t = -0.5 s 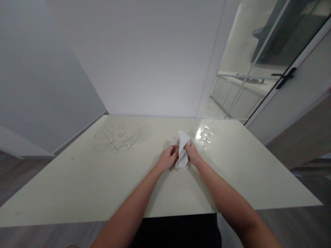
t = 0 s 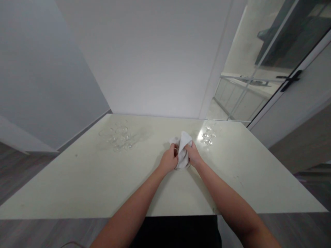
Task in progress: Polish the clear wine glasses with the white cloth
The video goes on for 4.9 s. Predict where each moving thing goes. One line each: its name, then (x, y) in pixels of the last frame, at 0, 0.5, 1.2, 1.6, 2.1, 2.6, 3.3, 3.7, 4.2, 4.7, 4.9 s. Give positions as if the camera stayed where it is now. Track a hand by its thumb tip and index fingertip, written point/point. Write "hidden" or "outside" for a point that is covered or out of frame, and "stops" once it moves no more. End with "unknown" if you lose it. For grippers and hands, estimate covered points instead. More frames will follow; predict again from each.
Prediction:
white cloth: (183, 149) (183, 149) (187, 147) (187, 146) (185, 148) (185, 148) (186, 149) (187, 156) (189, 154) (188, 155) (184, 156)
left hand: (183, 153)/(180, 151) (185, 151)/(183, 154) (183, 148)/(184, 158) (182, 148)/(183, 159) (180, 146)/(180, 158) (183, 147)/(183, 157) (177, 145)/(179, 159) (181, 154)/(175, 163) (184, 159)/(180, 144) (183, 153)/(180, 141) (179, 150)/(174, 149)
right hand: (183, 143)/(184, 140) (186, 142)/(185, 142) (186, 144)/(184, 144) (185, 144)/(183, 144) (185, 144)/(185, 142) (185, 144)/(185, 142) (191, 141)/(184, 142) (184, 156)/(181, 150) (182, 149)/(180, 149) (182, 147)/(179, 146) (180, 152)/(178, 152)

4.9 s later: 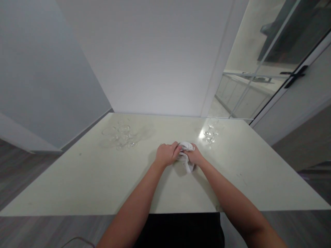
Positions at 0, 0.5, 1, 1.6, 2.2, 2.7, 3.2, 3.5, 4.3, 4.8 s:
white cloth: (186, 154) (186, 154) (189, 153) (189, 151) (185, 152) (185, 153) (188, 151) (186, 150) (187, 148) (180, 149)
clear wine glass: (178, 150) (178, 151) (178, 146) (179, 146) (176, 149) (177, 152) (179, 147) (177, 148) (177, 147) (173, 140)
left hand: (181, 148)/(176, 147) (181, 148)/(177, 148) (186, 151)/(181, 142) (188, 153)/(182, 141) (184, 149)/(179, 146) (182, 146)/(180, 152) (186, 151)/(181, 143) (183, 147)/(178, 148) (182, 145)/(178, 147) (176, 139)/(177, 136)

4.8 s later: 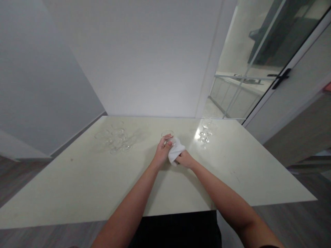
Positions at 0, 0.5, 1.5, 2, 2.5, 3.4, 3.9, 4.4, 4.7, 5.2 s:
white cloth: (176, 150) (177, 153) (177, 153) (176, 156) (175, 157) (176, 158) (176, 156) (177, 149) (176, 151) (176, 153)
left hand: (171, 141)/(172, 138) (174, 144)/(170, 138) (175, 144)/(170, 139) (171, 143)/(169, 137) (172, 143)/(173, 139) (175, 144)/(173, 139) (172, 142)/(171, 138) (156, 135)/(162, 138) (156, 135)/(163, 139) (157, 136)/(162, 134)
right hand: (173, 156)/(170, 153) (173, 153)/(171, 150) (172, 153)/(169, 149) (172, 155)/(170, 154) (171, 156)/(169, 154) (172, 154)/(170, 155) (172, 153)/(168, 149) (174, 154)/(171, 151) (173, 156)/(170, 151) (178, 145)/(176, 144)

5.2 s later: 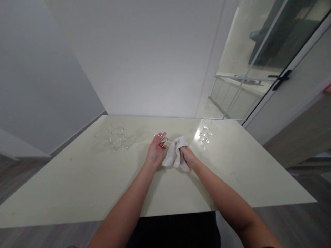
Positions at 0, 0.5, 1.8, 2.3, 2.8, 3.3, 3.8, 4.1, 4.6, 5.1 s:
white cloth: (176, 153) (178, 152) (179, 155) (172, 158) (170, 156) stops
clear wine glass: (167, 141) (168, 140) (165, 148) (164, 141) (206, 146) (213, 150) (211, 151) (210, 151) (210, 149) (210, 147)
left hand: (157, 136)/(161, 134) (169, 142)/(163, 133) (165, 139)/(155, 133) (170, 142)/(162, 134) (212, 152)/(208, 139) (223, 151)/(212, 139) (214, 163)/(208, 154) (214, 163)/(210, 153) (214, 162)/(209, 151) (213, 159)/(208, 149)
right hand: (178, 145)/(175, 144) (185, 140)/(174, 143) (175, 150)/(172, 151) (170, 162)/(167, 161) (168, 157)/(170, 154) (166, 161)/(165, 158) stops

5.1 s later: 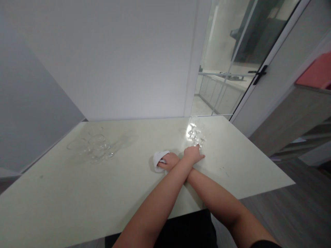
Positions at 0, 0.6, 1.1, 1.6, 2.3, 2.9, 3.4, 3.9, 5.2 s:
white cloth: (159, 160) (160, 160) (160, 160) (162, 159) (165, 157) (171, 152) (177, 149) (176, 152) (174, 147)
clear wine glass: (103, 146) (103, 146) (103, 146) (103, 146) (119, 143) (164, 155) (169, 152) (171, 151) (168, 152)
left hand: (204, 157)/(199, 147) (205, 156)/(199, 146) (205, 156)/(198, 146) (154, 137)/(147, 129) (125, 141)/(123, 140) (167, 152)/(165, 144) (171, 158)/(170, 145) (169, 157)/(168, 148) (172, 153)/(172, 161)

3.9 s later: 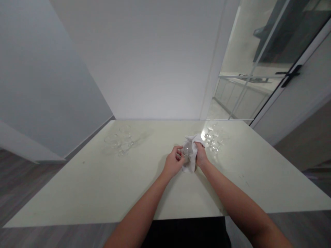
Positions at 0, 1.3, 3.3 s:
left hand: (184, 157)/(183, 149) (188, 154)/(188, 161) (182, 150)/(182, 162)
right hand: (193, 142)/(191, 141) (188, 148)/(186, 150) (187, 147)/(186, 148)

